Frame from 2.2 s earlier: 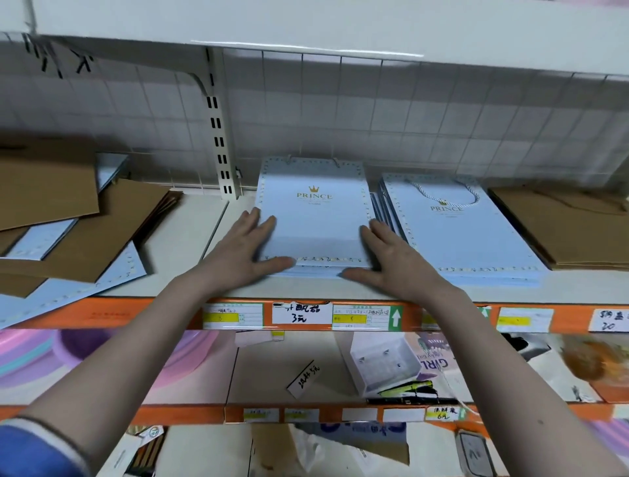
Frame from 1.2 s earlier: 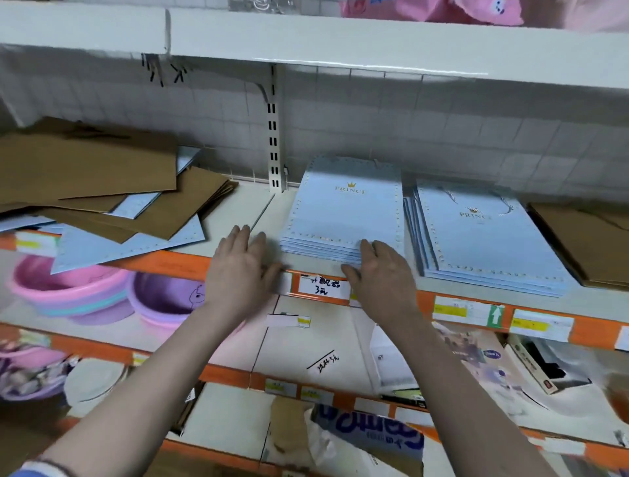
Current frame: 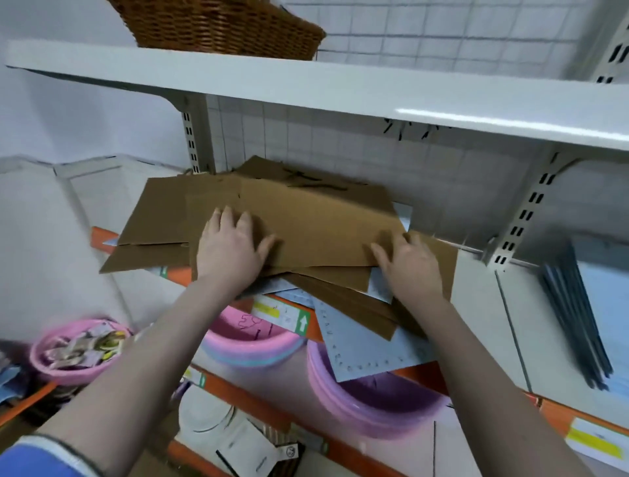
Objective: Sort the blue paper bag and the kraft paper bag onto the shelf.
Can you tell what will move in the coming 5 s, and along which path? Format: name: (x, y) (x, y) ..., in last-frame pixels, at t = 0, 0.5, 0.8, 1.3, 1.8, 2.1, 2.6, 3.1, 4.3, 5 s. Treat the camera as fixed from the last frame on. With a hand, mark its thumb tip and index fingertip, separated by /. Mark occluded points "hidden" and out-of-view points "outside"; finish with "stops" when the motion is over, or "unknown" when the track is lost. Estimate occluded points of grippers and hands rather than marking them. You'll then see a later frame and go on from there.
kraft paper bag with tucked handle: (314, 224) (319, 221) (322, 220) (360, 259) outside outside outside outside outside outside
left hand: (273, 230)/(244, 205) (278, 222)/(244, 210) (269, 214)/(235, 185) (296, 241)/(259, 215) outside/(551, 342) outside outside outside outside outside
right hand: (373, 242)/(392, 236) (366, 230)/(412, 227) (373, 227)/(417, 225) (449, 277)/(475, 280) outside outside outside outside outside outside

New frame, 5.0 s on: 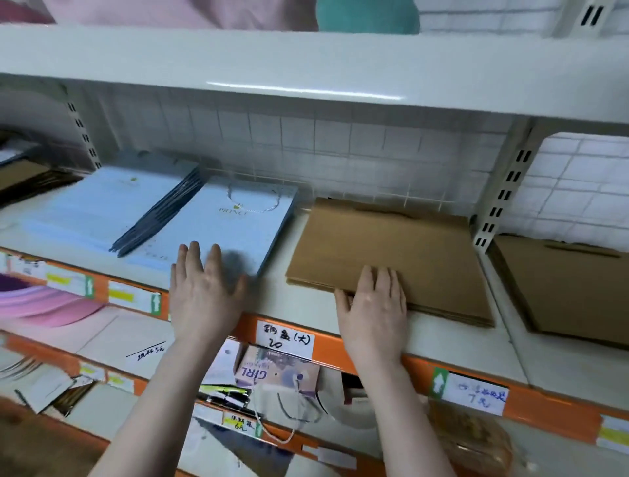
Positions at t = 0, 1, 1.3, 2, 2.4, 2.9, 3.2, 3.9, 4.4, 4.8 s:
kraft paper bag with loose rope handle: outside outside outside outside (4, 198) outside outside (16, 228) (8, 286) (79, 298)
left hand: (240, 272)/(210, 252) outside outside outside outside outside outside outside outside outside
right hand: (339, 286)/(370, 262) outside outside outside outside outside outside outside outside outside/(9, 284)

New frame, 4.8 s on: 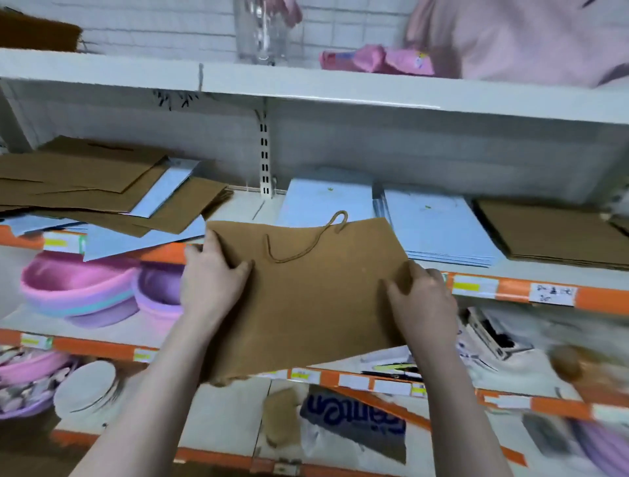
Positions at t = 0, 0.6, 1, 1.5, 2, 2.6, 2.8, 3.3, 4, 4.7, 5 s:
kraft paper bag with loose rope handle: (307, 295) (559, 309) (606, 289) outside outside outside outside (612, 267) (597, 251) (597, 251) hidden
left hand: (250, 259)/(211, 228) (542, 261)/(499, 233) (603, 236)/(559, 210) outside/(622, 206) outside outside outside/(624, 221) outside/(611, 227) outside (548, 311)/(515, 292) (431, 327)/(393, 314)
right hand: (389, 277)/(406, 267) outside outside outside outside outside outside outside outside (594, 285)/(581, 262) (490, 281)/(480, 255)

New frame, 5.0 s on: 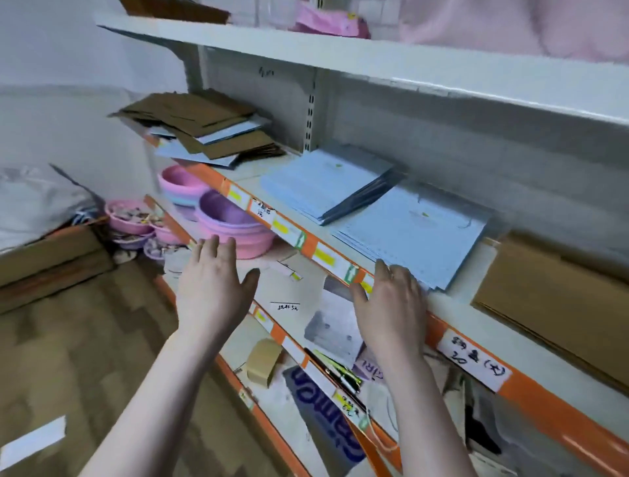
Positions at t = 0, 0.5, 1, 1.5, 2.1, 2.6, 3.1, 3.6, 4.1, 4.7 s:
kraft paper bag with tucked handle: (203, 107) (203, 107) (203, 107) (195, 101) (203, 108) (183, 99) (177, 101) (248, 159) (372, 211) (538, 281)
left hand: (252, 270)/(226, 241) (181, 166)/(164, 149) (166, 120)/(154, 110) (171, 101)/(166, 95) (184, 99)/(175, 94) (159, 93)/(158, 93) (145, 91)/(147, 89) (218, 143)/(208, 147) (334, 183)/(335, 164) (473, 245)/(457, 228)
right hand: (355, 277)/(381, 257) (251, 167)/(268, 160) (212, 126)/(229, 125) (200, 113)/(217, 116) (216, 112)/(236, 115) (208, 115)/(228, 118) (211, 124)/(233, 124) (289, 186)/(312, 195) (430, 257)/(457, 279) outside

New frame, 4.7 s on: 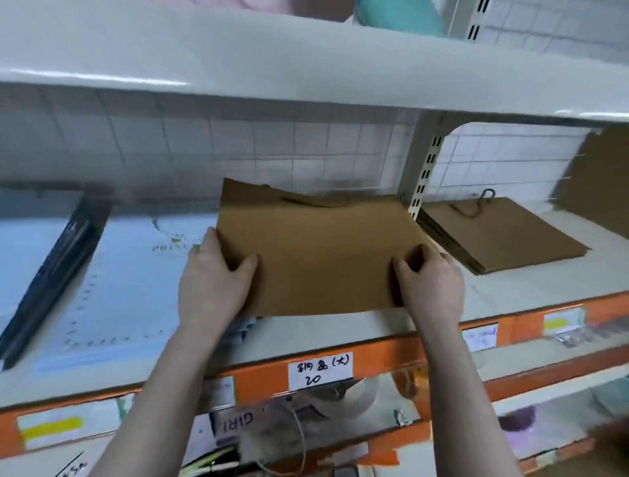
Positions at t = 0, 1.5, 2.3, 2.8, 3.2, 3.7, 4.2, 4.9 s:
kraft paper bag with tucked handle: (319, 254) (354, 249) (365, 245) stops
left hand: (251, 253)/(224, 242) (307, 245)/(271, 238) (73, 410)/outside unknown
right hand: (400, 255)/(415, 262) (410, 234)/(420, 228) (252, 325)/(269, 291) outside outside outside outside outside

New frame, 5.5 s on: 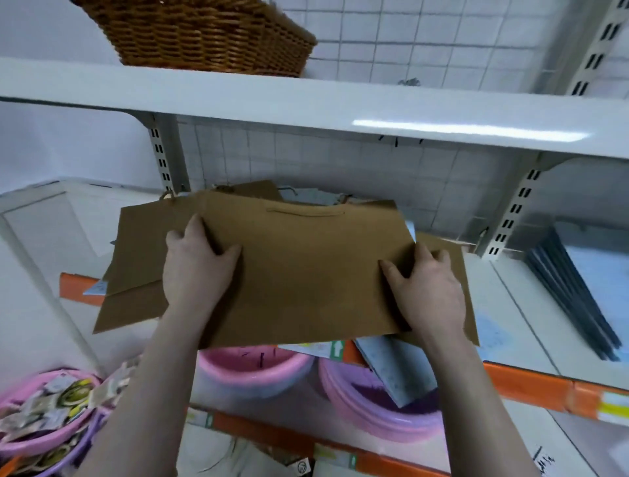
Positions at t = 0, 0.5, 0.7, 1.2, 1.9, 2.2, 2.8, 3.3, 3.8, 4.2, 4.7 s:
kraft paper bag with tucked handle: (305, 270) outside outside outside outside outside outside outside outside outside hidden
left hand: (237, 242)/(198, 214) (583, 347)/(521, 309) outside outside outside outside outside outside outside outside outside
right hand: (385, 255)/(413, 250) outside outside outside outside outside outside outside outside outside outside

